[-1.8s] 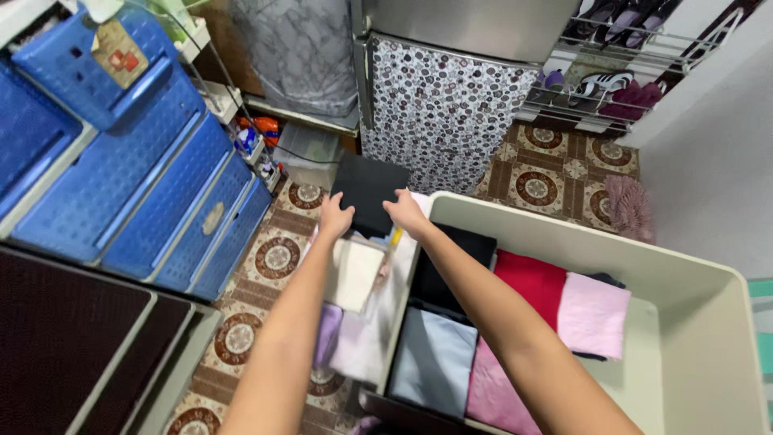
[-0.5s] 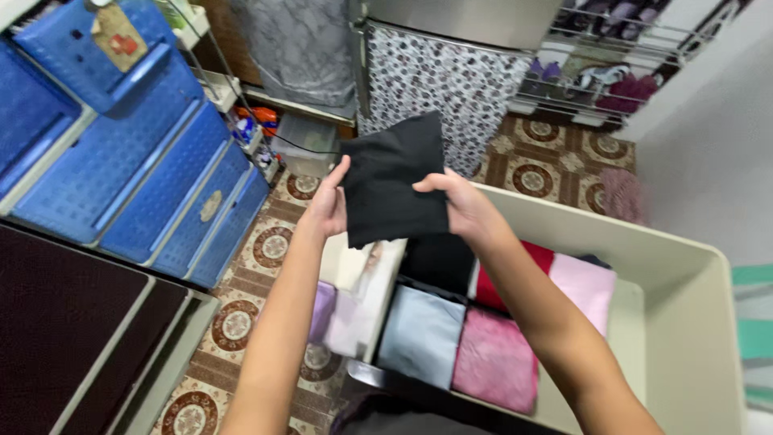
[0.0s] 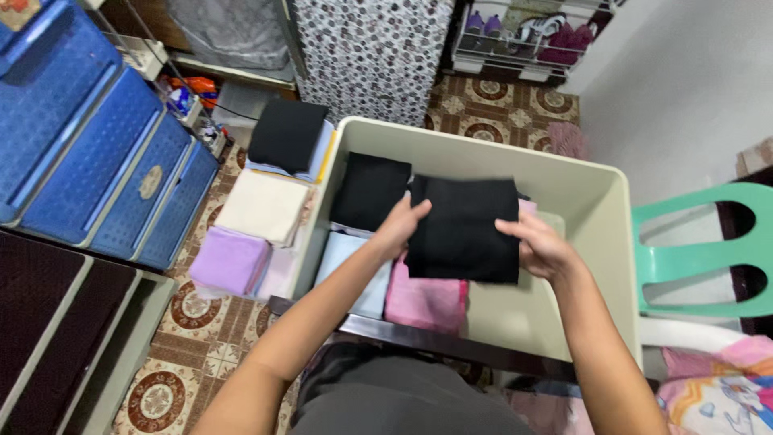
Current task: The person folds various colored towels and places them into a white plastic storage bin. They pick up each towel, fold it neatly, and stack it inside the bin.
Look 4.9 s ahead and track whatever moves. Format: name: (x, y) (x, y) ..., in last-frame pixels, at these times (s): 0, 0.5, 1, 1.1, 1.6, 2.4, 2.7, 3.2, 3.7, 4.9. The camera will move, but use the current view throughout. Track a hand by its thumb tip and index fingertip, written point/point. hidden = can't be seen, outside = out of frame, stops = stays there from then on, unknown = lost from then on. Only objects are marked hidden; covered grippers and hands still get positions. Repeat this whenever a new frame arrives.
black folded cloth: (464, 230) (426, 288) stops
black folded cloth: (287, 134) (287, 134) (287, 134) (287, 134) (287, 134) (287, 134) (287, 134) (295, 136) (295, 136) (321, 141)
left hand: (427, 204)/(433, 197) (407, 262)/(405, 256) (397, 265)/(395, 248) (405, 266)/(410, 243) (390, 329)/(421, 269) (351, 185)/(354, 172) (265, 165)/(268, 156) (252, 195)/(256, 189) (273, 170)/(280, 171) (294, 141)/(316, 136)
right hand: (501, 226)/(488, 217) (464, 298)/(465, 289) (456, 299)/(466, 278) (455, 302)/(471, 260) (440, 339)/(431, 270) (370, 198)/(365, 190) (306, 150)/(306, 142) (302, 152)/(321, 149) (303, 153)/(312, 164) (360, 173)/(355, 145)

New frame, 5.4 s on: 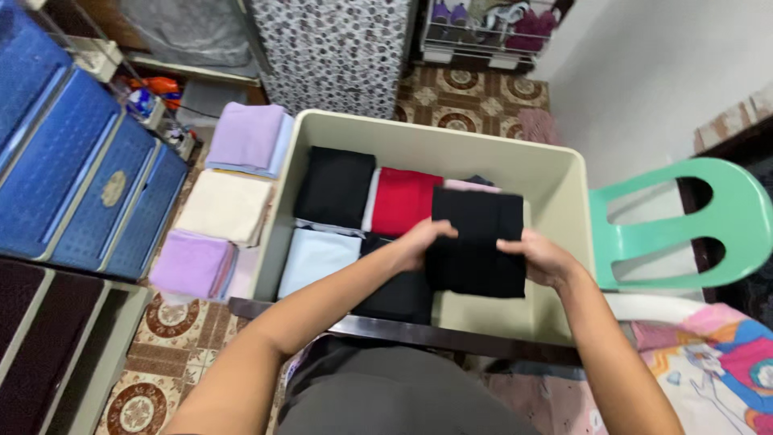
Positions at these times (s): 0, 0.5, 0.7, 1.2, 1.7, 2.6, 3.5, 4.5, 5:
black folded cloth: (476, 242) (470, 302) (465, 300) stops
lavender folded cloth: (248, 137) (248, 137) (248, 137) (248, 137) (248, 137) (258, 140) (218, 98) (479, 270) (462, 295)
left hand: (454, 234)/(460, 229) (450, 295)/(448, 291) (452, 292)/(441, 275) (448, 329)/(477, 289) (462, 279)/(465, 269) (164, 200)/(174, 195) (171, 163)/(205, 163) (461, 255)/(470, 238) (439, 282)/(428, 271)
right hand: (498, 244)/(485, 234) (492, 305)/(493, 305) (481, 303)/(485, 305) (484, 304)/(498, 309) (451, 242)/(470, 251) (258, 139)/(287, 136) (228, 99)/(226, 97) (497, 265)/(496, 256) (482, 303)/(490, 293)

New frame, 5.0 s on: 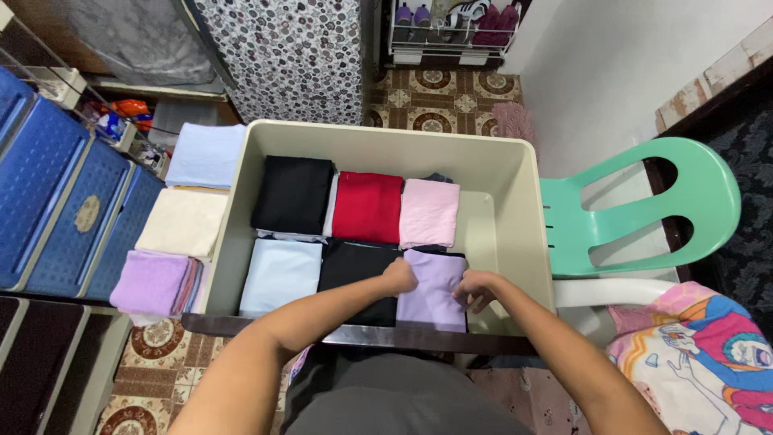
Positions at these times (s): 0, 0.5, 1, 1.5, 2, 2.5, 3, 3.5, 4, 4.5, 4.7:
light blue folded cloth: (205, 156) (205, 156) (205, 156) (205, 156) (221, 153) (218, 149) (183, 120) (294, 172) (398, 210) (371, 264) (371, 277)
left hand: (411, 279)/(400, 269) (415, 322)/(428, 265) (430, 274)/(430, 251) (206, 173)/(216, 165) (138, 214)/(147, 208) (120, 222)/(130, 216) (125, 175)/(150, 174) (273, 183)/(248, 114) (370, 210)/(383, 198) (354, 266)/(362, 258) (341, 286)/(334, 265)
right hand: (453, 296)/(462, 285) (452, 294)/(467, 295) (446, 255)/(457, 258) (270, 163)/(277, 168) (238, 154)/(253, 152) (228, 144)/(241, 146) (198, 117)/(197, 114) (300, 179)/(262, 143) (436, 207)/(430, 181) (403, 283)/(396, 253) (401, 298)/(396, 274)

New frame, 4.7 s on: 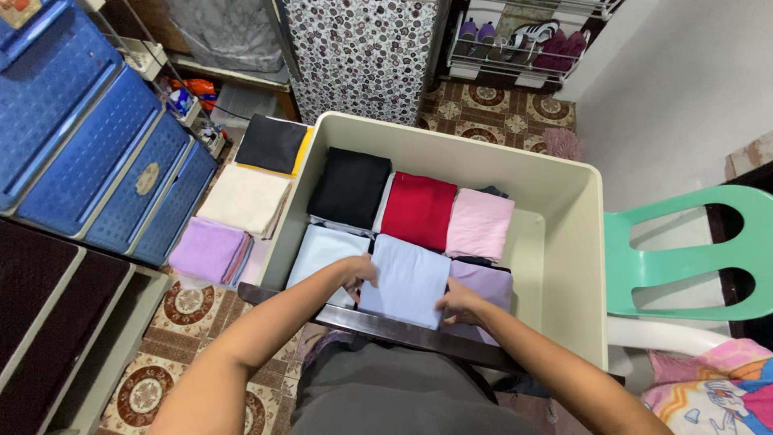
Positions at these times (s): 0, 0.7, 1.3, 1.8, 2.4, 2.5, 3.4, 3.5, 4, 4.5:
dark gray folded cloth: (271, 144) (271, 144) (271, 144) (271, 144) (281, 145) (283, 145) (335, 136) (368, 139) (429, 199) (418, 204)
left hand: (375, 285)/(370, 264) (384, 287)/(390, 231) (386, 249)/(385, 222) (215, 170)/(218, 159) (199, 184)/(205, 176) (200, 183)/(205, 175) (314, 116)/(312, 95) (347, 120)/(353, 113) (409, 178)/(405, 174) (387, 197)/(390, 174)
right hand: (434, 307)/(430, 282) (423, 298)/(438, 252) (394, 244)/(404, 229) (269, 146)/(278, 145) (288, 146)/(314, 153) (287, 145)/(309, 152) (356, 124)/(340, 98) (390, 122)/(382, 100) (449, 207)/(463, 180) (432, 219)/(442, 197)

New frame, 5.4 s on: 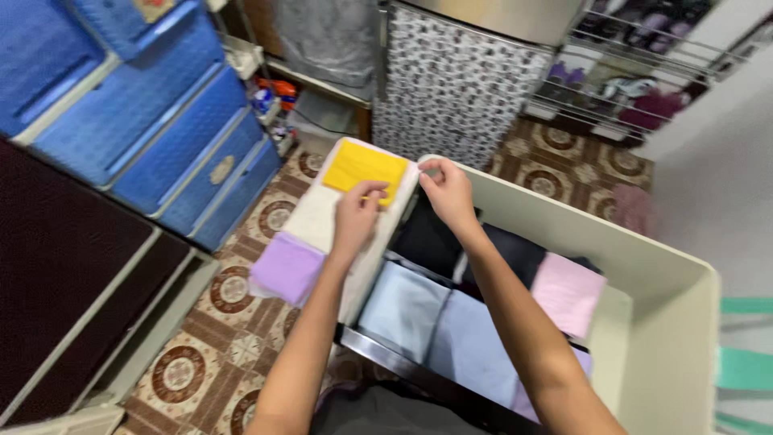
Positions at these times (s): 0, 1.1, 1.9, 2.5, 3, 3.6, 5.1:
yellow folded cloth: (365, 170) (373, 169) (415, 189) (427, 285) (412, 305) (410, 307) (398, 312)
left hand: (376, 193)/(386, 188) (291, 203)/(298, 197) (393, 205)/(378, 142) (407, 266)/(410, 251) (386, 294)/(376, 271) (388, 323)/(392, 265) (319, 273)/(316, 260)
right hand: (422, 176)/(424, 169) (390, 176)/(398, 179) (452, 187)/(444, 162) (449, 313)/(454, 266) (417, 330)/(435, 291) (426, 328)/(446, 279) (354, 215)/(365, 203)

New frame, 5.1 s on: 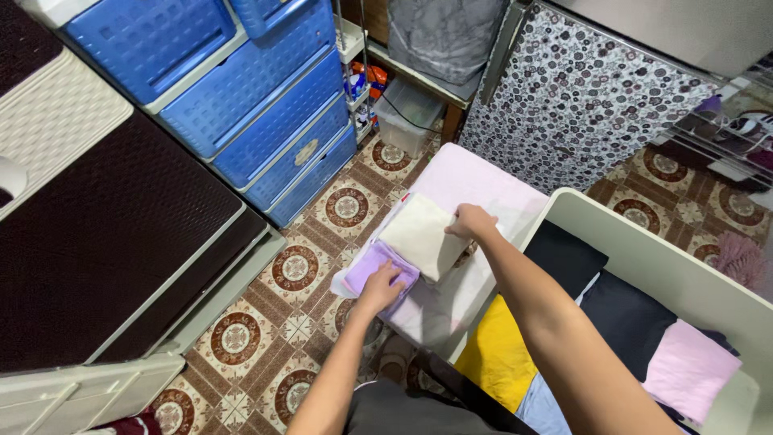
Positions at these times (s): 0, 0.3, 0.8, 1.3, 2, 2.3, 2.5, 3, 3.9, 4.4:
cream folded cloth: (424, 234) (424, 236) (421, 235) (438, 231) (674, 379) (611, 421) (580, 416) (577, 415) (572, 422) outside
left hand: (403, 284)/(400, 269) (403, 285)/(400, 270) (402, 281)/(398, 267) (394, 236)/(391, 240) (591, 328)/(600, 301) (557, 398)/(568, 368) (538, 396)/(544, 364) (532, 404)/(530, 370) (522, 433)/(575, 388) (569, 337)/(576, 323)
right hand: (448, 232)/(460, 220) (445, 233)/(462, 229) (439, 226)/(434, 242) (430, 222)/(434, 212) (689, 388)/(673, 351) outside/(628, 421) outside/(598, 420) outside/(607, 422) outside/(585, 386) (581, 371)/(579, 347)

